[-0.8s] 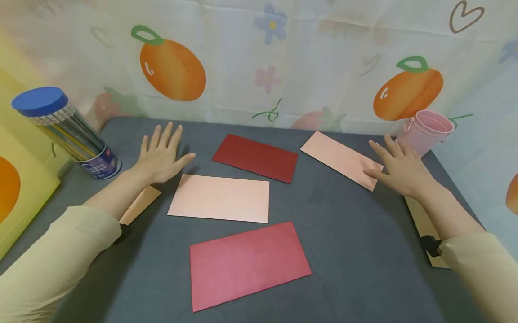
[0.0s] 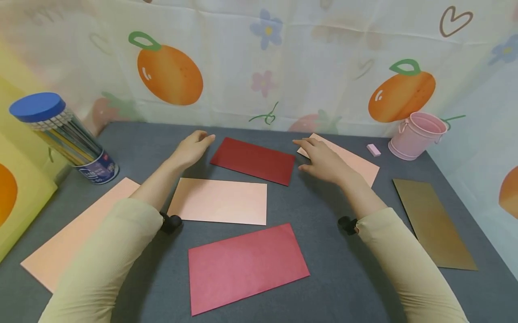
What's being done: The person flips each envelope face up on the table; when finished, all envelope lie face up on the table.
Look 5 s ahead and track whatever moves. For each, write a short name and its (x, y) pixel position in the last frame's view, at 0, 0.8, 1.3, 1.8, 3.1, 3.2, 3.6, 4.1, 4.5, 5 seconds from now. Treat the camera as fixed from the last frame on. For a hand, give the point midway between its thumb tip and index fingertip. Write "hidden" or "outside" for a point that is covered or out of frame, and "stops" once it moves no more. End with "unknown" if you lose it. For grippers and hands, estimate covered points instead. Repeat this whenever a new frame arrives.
dark red envelope: (253, 161) (253, 161) (253, 160) (251, 157) (250, 140) (249, 140) (244, 138) (235, 135) (230, 137) (227, 140)
left hand: (207, 134) (214, 145) (213, 147) (208, 149) (205, 131) (206, 131) (200, 133) (192, 131) (187, 134) (182, 139)
right hand: (292, 155) (282, 167) (281, 169) (281, 165) (288, 145) (289, 144) (280, 137) (270, 137) (265, 140) (261, 145)

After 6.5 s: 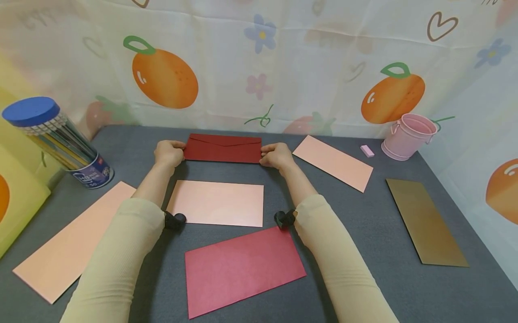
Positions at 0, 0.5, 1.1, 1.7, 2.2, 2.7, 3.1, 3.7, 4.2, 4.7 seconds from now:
left hand: (179, 149) (180, 149) (209, 135) (255, 135) (283, 145) (288, 145) (290, 147) (294, 150) (293, 150) (287, 150)
right hand: (256, 155) (257, 154) (271, 146) (297, 142) (336, 151) (361, 161) (365, 169) stops

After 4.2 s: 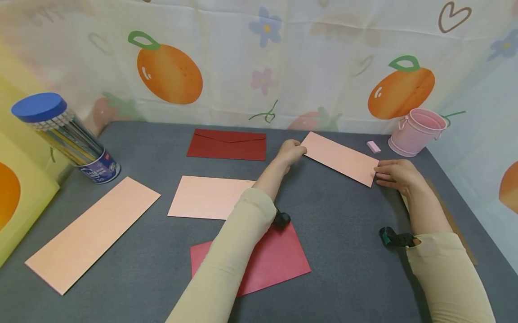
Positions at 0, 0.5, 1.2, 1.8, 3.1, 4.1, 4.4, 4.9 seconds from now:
pale pink envelope: (339, 159) (337, 157) (332, 148) (327, 144) (324, 143) (317, 147) stops
left hand: (298, 146) (292, 146) (285, 143) (280, 141) (274, 139) (274, 144) (270, 142) (270, 148)
right hand: (368, 165) (369, 163) (366, 155) (362, 150) (362, 148) (354, 149) stops

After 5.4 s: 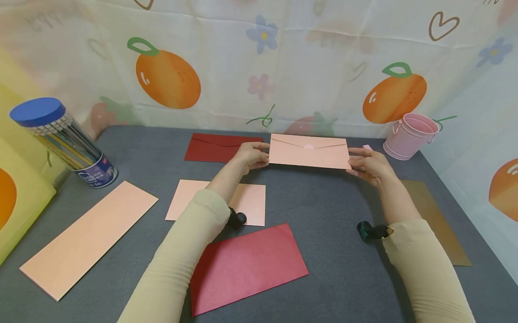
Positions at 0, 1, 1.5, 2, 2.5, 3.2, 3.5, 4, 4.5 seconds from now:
left hand: (265, 152) (267, 157) (268, 157) (268, 155) (261, 157) (231, 176) (215, 179) (185, 180) (176, 187)
right hand: (342, 155) (340, 158) (336, 159) (340, 159) (329, 156) (292, 172) (278, 182) (269, 192) (267, 196)

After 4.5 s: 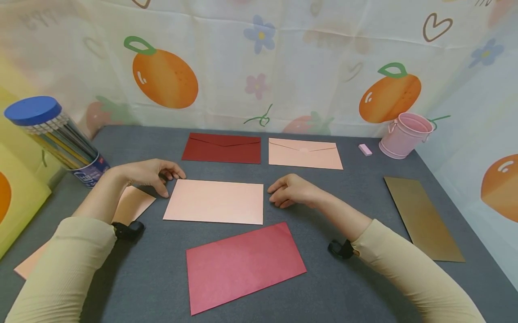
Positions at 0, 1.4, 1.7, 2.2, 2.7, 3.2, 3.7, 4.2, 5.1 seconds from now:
pale pink envelope: (215, 201) (216, 201) (217, 201) (217, 200) (221, 196) (225, 185) (233, 177) (236, 173) (238, 164)
left hand: (174, 186) (176, 187) (175, 187) (175, 184) (180, 174) (182, 162) (186, 156) (189, 162) (185, 160)
right hand: (265, 195) (262, 196) (261, 195) (261, 194) (263, 192) (268, 186) (275, 179) (278, 175) (280, 172)

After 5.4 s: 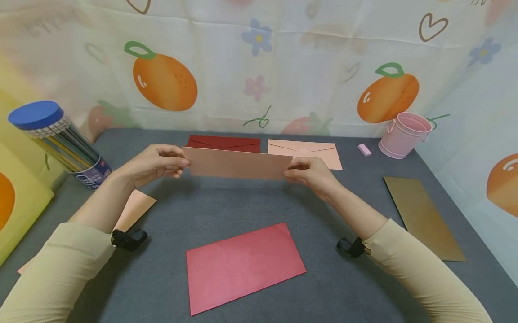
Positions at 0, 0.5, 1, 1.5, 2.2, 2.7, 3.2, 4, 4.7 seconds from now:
pale pink envelope: (237, 164) (236, 168) (236, 173) (231, 176) (219, 178) (215, 188) stops
left hand: (183, 163) (182, 164) (184, 168) (185, 164) (179, 163) (176, 172) (176, 169) (178, 171) (168, 169)
right hand: (281, 172) (279, 170) (278, 173) (272, 172) (258, 165) (254, 176) (253, 173) (252, 172) (245, 171)

